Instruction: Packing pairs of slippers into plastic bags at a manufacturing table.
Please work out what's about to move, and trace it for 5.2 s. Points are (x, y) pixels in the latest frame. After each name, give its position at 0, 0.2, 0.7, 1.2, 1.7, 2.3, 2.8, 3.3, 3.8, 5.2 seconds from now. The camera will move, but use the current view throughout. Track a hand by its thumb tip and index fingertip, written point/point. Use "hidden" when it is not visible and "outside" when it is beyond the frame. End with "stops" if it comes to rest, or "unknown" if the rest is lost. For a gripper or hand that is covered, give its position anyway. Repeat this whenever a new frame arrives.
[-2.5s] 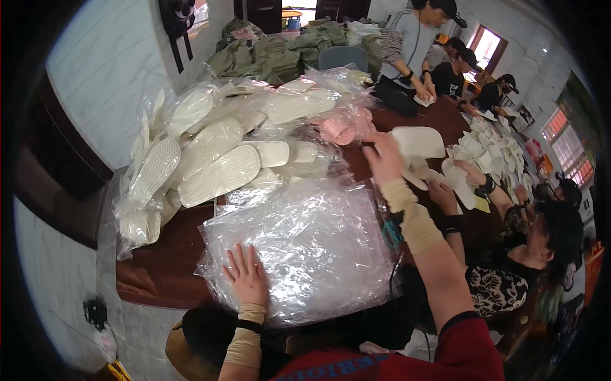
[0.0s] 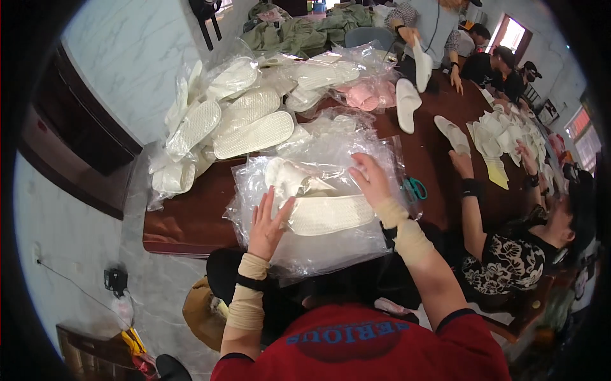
white slipper: (329, 214) (333, 203) (340, 197) (330, 205) (304, 223) (296, 232) (296, 219) (301, 222) (337, 192) (349, 186)
white slipper: (298, 179) (311, 183) (327, 220) (314, 229) (313, 247) (313, 247) (313, 247) (313, 247) (313, 247) (323, 195)
left hand: (279, 224)/(286, 203) (282, 202)/(286, 189) (241, 176)/(247, 172) (244, 230)/(243, 217) (257, 230)/(253, 220) (264, 233)/(256, 220) (254, 235)/(245, 221) (259, 248)/(250, 237) (265, 226)/(261, 205) (313, 208)/(310, 181)
right hand: (357, 171)/(358, 165) (340, 258)/(331, 246) (336, 257)/(330, 245) (356, 203)/(353, 197) (331, 235)/(329, 216) (331, 234)/(327, 213) (344, 217)/(337, 208) (345, 223)/(336, 214) (357, 202)/(353, 193) (351, 202)/(355, 192)

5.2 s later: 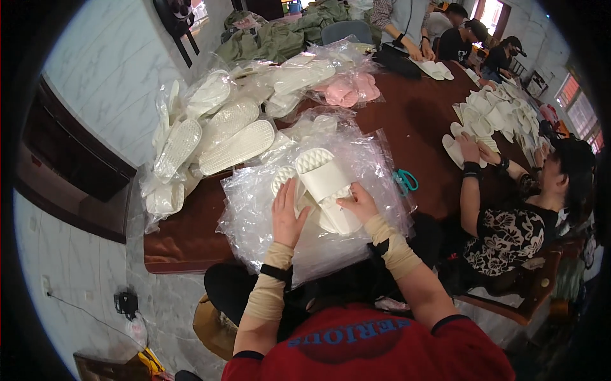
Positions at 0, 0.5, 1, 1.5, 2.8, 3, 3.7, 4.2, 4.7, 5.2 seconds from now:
teal-handled scissors: (404, 179) (404, 179) (391, 172) (389, 168) (337, 201) (334, 198) (390, 169) (390, 179) stops
white slipper: (327, 186) (339, 190) stops
left hand: (300, 211)/(293, 185) (308, 207)/(303, 181) (301, 197)/(301, 186) (305, 195)/(302, 187) (301, 191)/(300, 189) (302, 192)/(300, 190) (276, 184)/(279, 183) (258, 191)/(262, 189) (162, 244)/(163, 234) (180, 317)/(175, 312)
right hand: (338, 200)/(341, 190) (402, 173)/(404, 167) (400, 176)/(400, 165) (389, 178)/(390, 164) (334, 192)/(322, 208) (328, 192)/(323, 207) (386, 177)/(392, 164) (390, 185)/(394, 175) (384, 172)/(388, 164) (310, 205)/(305, 202)

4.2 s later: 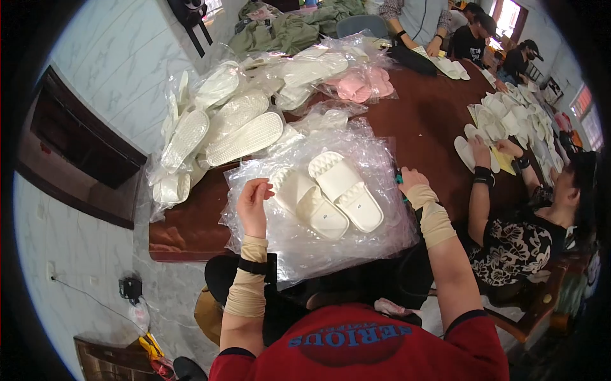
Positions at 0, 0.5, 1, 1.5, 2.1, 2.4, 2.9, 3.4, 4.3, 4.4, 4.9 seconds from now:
white slipper: (346, 190) (346, 190) (346, 190) (346, 190) (346, 190) (346, 190) (357, 230) (325, 197) (408, 113) stops
white slipper: (309, 203) (309, 203) (309, 203) (309, 203) (309, 203) (309, 203) (309, 203) (321, 207) (451, 138) stops
pair of white slippers: (244, 138) (244, 138) (244, 138) (244, 138) (244, 138) (244, 138) (244, 138) (244, 138) (244, 138) (243, 141) (272, 99)
left hand: (263, 184)/(268, 182) (164, 235)/(165, 224) (181, 304)/(176, 299) (300, 211)/(292, 196) (156, 249)/(166, 234) (175, 289)/(161, 280) (279, 238)/(272, 217) (292, 223)/(286, 199) (295, 223)/(281, 202) (295, 223)/(282, 202) unknown
right hand: (401, 185)/(405, 174) (394, 171)/(399, 163) (315, 202)/(311, 198) (402, 184)/(407, 173) (405, 170)/(410, 167) (352, 187)/(345, 189) (363, 242)/(364, 226) (327, 216)/(324, 206) (288, 135)/(279, 126) (265, 147)/(253, 138) (288, 78)/(286, 75)

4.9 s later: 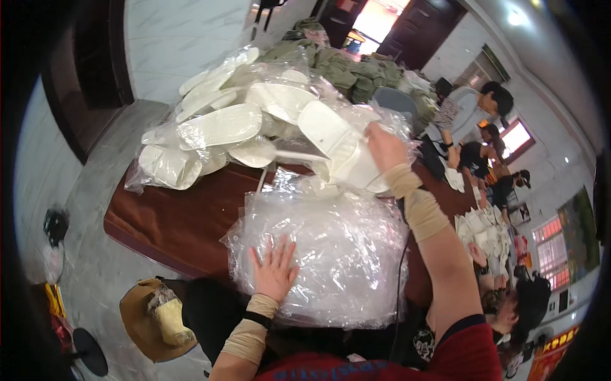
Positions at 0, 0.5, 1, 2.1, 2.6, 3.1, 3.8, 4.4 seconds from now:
pair of white slippers: (346, 148) (377, 208) (307, 256) (330, 265) (318, 264) (320, 265) (332, 264) (398, 262)
right hand: (371, 139)/(370, 134) (424, 237)/(418, 228) (399, 261)/(394, 259) (391, 260)/(389, 252) (358, 277)/(359, 267) (363, 258)/(368, 250) (365, 248)/(373, 248) (427, 235)/(431, 235)

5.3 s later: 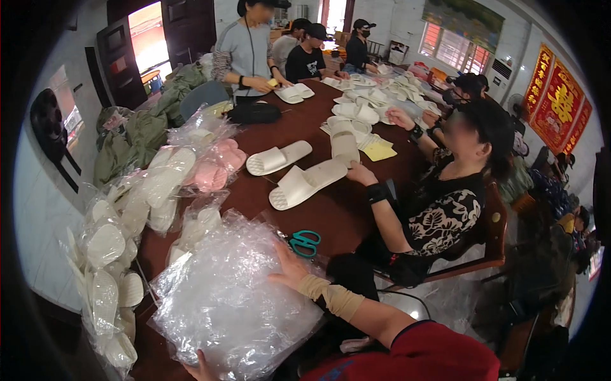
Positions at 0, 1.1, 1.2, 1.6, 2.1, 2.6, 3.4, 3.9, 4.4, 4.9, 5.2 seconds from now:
stack of clear plastic bags: (239, 300) (200, 325) (200, 328) (200, 307) (91, 263) (216, 315) (221, 318) (224, 325) (219, 313) (218, 306) (218, 304)
left hand: (199, 351)/(179, 346) outside outside outside/(135, 363) (105, 364)/(83, 345) (219, 376)/(211, 367) (234, 377)/(238, 364) outside (247, 324)/(216, 305) (216, 328)/(185, 314) (190, 329)/(166, 324)
right hand: (270, 275)/(278, 238) (261, 248)/(257, 244) (254, 246)/(247, 252) (243, 264)/(237, 270) (231, 345)/(222, 347) (266, 277)/(243, 290) (261, 302)/(254, 305) (264, 301)/(258, 303) (265, 299)/(253, 300) (261, 308)/(257, 292) (250, 306)/(250, 290)

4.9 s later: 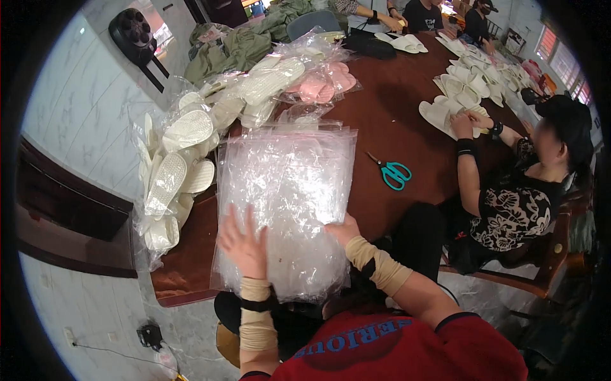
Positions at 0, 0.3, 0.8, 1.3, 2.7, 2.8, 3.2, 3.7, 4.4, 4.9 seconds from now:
stack of clear plastic bags: (284, 210) (286, 208) (291, 200) (289, 200) (458, 83) (458, 79) (469, 84) stops
bagged pair of white slippers: (165, 184) (165, 184) (165, 184) (165, 184) (165, 184) (165, 184) (165, 184) (174, 187) (296, 224) (313, 228)
left hand: (274, 230)/(250, 207) (245, 226)/(222, 216) (240, 228)/(228, 219) (241, 235)/(233, 226) (240, 245)/(237, 241) (240, 245)/(238, 240) (190, 232)/(178, 222) (184, 203)/(178, 190) (316, 269)/(322, 262) (267, 222)/(262, 221)
right hand: (324, 226)/(326, 210) (317, 219)/(322, 205) (314, 220)/(316, 209) (313, 219)/(313, 206) (479, 95)/(469, 97) (484, 92)/(473, 96) (486, 108)/(478, 107) (473, 163)/(469, 160) (344, 191)/(342, 175) (364, 211)/(366, 208)

